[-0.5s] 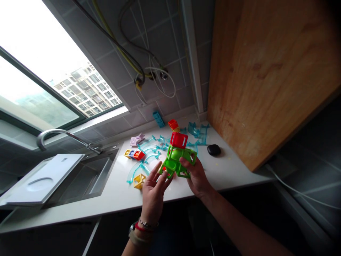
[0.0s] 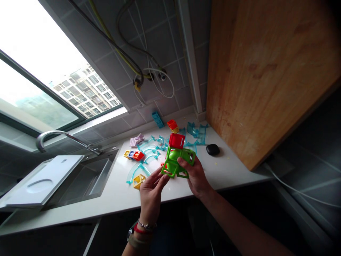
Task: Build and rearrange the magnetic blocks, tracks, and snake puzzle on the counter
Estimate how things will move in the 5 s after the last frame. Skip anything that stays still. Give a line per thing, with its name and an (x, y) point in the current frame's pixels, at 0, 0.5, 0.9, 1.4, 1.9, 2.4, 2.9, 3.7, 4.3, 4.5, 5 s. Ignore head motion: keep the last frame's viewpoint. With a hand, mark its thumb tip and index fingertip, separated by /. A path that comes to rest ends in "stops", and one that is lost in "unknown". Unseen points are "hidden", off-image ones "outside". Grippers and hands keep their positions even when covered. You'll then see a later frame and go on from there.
large green funnel block: (179, 161) (178, 163) (174, 170) (172, 173) (173, 175) (173, 177) (184, 195) (164, 208) (105, 179) (114, 176) (119, 172)
small green cube: (170, 169) (170, 169) (169, 183) (167, 185) (169, 186) (169, 188) (177, 204) (143, 233) hidden hidden hidden
red magnetic cube: (177, 142) (174, 143) (164, 152) (161, 154) (157, 155) (158, 158) (182, 168) (198, 153) (205, 175) stops
left hand: (166, 177)/(162, 168) (170, 178)/(163, 172) (168, 170)/(164, 156) (165, 170)/(165, 162) (163, 164)/(166, 159) (168, 166)/(168, 160) (187, 191)/(182, 176) (153, 201)/(156, 186) (104, 180)/(96, 174) (113, 176)/(106, 171) (121, 177)/(109, 172)
right hand: (180, 159)/(182, 154) (179, 161)/(181, 154) (174, 170)/(174, 154) (171, 175)/(174, 149) (182, 161)/(175, 149) (183, 161)/(174, 152) (187, 159)/(180, 156) (199, 151)/(201, 143) (204, 173)/(206, 165) stops

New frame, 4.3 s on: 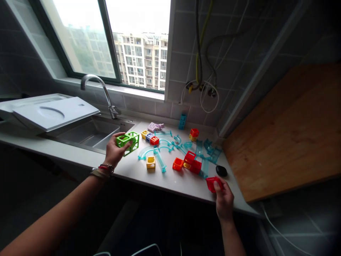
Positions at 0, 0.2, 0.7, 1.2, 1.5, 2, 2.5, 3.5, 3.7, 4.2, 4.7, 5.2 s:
red magnetic cube: (214, 185) (214, 185) (213, 184) (212, 182) (216, 180) (215, 183) (215, 185) (198, 181) (199, 181) (197, 185) (195, 182) (209, 173)
red magnetic cube: (190, 157) (190, 157) (190, 157) (190, 157) (190, 157) (190, 157) (190, 157) (190, 161) (186, 161) (189, 164) (185, 158) (194, 169)
yellow magnetic cube: (187, 165) (187, 165) (187, 165) (187, 165) (187, 165) (187, 165) (187, 165) (193, 160) (194, 159) (197, 164) (188, 169) hidden
left hand: (133, 143)/(125, 135) (135, 144)/(128, 136) (136, 149)/(126, 139) (132, 153)/(117, 141) (127, 152)/(116, 142) (125, 151)/(112, 142) (184, 187)/(191, 181) (191, 162)/(192, 154) (190, 161)/(188, 153) (193, 167)/(190, 157) (190, 162)/(184, 151) (195, 172)/(197, 163)
right hand: (217, 183)/(216, 178) (216, 182)/(215, 177) (217, 181)/(215, 176) (219, 179)/(215, 177) (223, 176)/(217, 176) (221, 175)/(213, 178) (221, 177)/(211, 179) (201, 172)/(200, 165) (202, 171)/(200, 164) (197, 179)/(198, 168) (196, 175)/(196, 166) (216, 172)/(212, 166)

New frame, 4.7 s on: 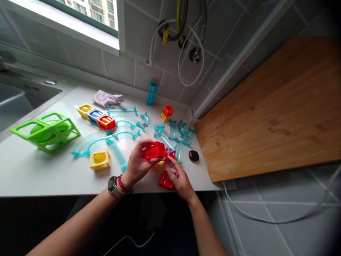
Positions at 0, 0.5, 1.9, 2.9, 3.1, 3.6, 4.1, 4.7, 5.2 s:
red magnetic cube: (167, 180) (183, 165) (179, 168) (178, 173) (178, 175) (178, 179) (178, 177) stops
red magnetic cube: (155, 151) (166, 165) (167, 167) (164, 172) (165, 173) (168, 175) (167, 171) stops
red magnetic cube: (170, 155) (170, 155) (170, 155) (170, 155) (170, 155) (170, 155) (170, 155) (182, 147) (199, 157)
left hand: (162, 159)/(153, 144) (168, 169)/(172, 160) (169, 173)/(172, 160) (167, 180)/(172, 167) (170, 186)/(175, 168) (170, 169)/(177, 160) (170, 171)/(175, 162) (170, 169)/(169, 166) (171, 172)/(173, 165)
right hand: (168, 172)/(168, 158) (191, 164)/(186, 156) (178, 175)/(183, 161) (173, 179)/(176, 162) (174, 183)/(179, 163) (180, 165)/(175, 158) (171, 155)/(174, 143) (179, 152)/(183, 141) (203, 161)/(200, 153)

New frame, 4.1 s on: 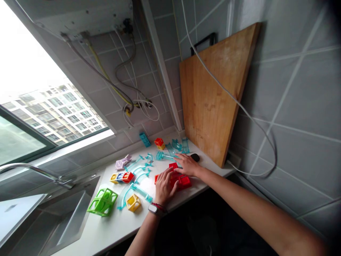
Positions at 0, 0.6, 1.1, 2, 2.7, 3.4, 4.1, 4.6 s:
red magnetic cube: (185, 182) (184, 180) (185, 180) (185, 179) (186, 180) (186, 180) (187, 181) (192, 179)
red magnetic cube: (176, 183) (175, 182) (176, 182) (177, 183) (178, 184) (179, 184) (180, 185) (184, 184)
red magnetic cube: (173, 166) (175, 160) (188, 158) (193, 176) (194, 176) (194, 177) (194, 178) (200, 174)
left hand: (177, 181)/(177, 173) (177, 180)/(175, 179) (179, 182)/(177, 176) (184, 186)/(182, 178) (184, 188)/(182, 179) (185, 189)/(182, 180) (185, 188)/(181, 180) (183, 190)/(178, 172)
right hand: (175, 170)/(173, 160) (176, 165)/(174, 155) (191, 159)/(191, 154) (195, 183)/(192, 172) (195, 182)/(194, 172) (195, 182)/(194, 172) (194, 185)/(195, 173) (200, 181)/(200, 168)

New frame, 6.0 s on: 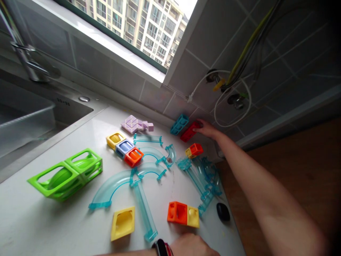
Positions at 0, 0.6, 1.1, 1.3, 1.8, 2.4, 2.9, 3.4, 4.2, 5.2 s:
red magnetic cube: (189, 132) (188, 132) (188, 132) (189, 131) (186, 129) (185, 128) (186, 130) (186, 130) (184, 127) hidden
red magnetic cube: (196, 126) (194, 126) (193, 128) (194, 127) (192, 123) (192, 121) (191, 124) (190, 126) (188, 120) hidden
right hand: (193, 130)/(194, 122) (191, 130)/(194, 123) (189, 125)/(197, 128) (190, 125)/(195, 124) (190, 127)/(191, 121) (189, 127)/(190, 117) (186, 123)/(185, 119) (179, 121)/(185, 121) (190, 125)/(183, 113) unknown

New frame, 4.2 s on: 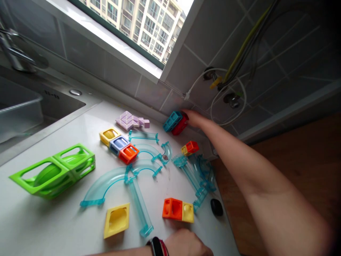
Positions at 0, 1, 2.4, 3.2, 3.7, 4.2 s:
orange and yellow cube pair: (190, 149) (190, 149) (190, 149) (195, 149) (237, 166) (251, 189)

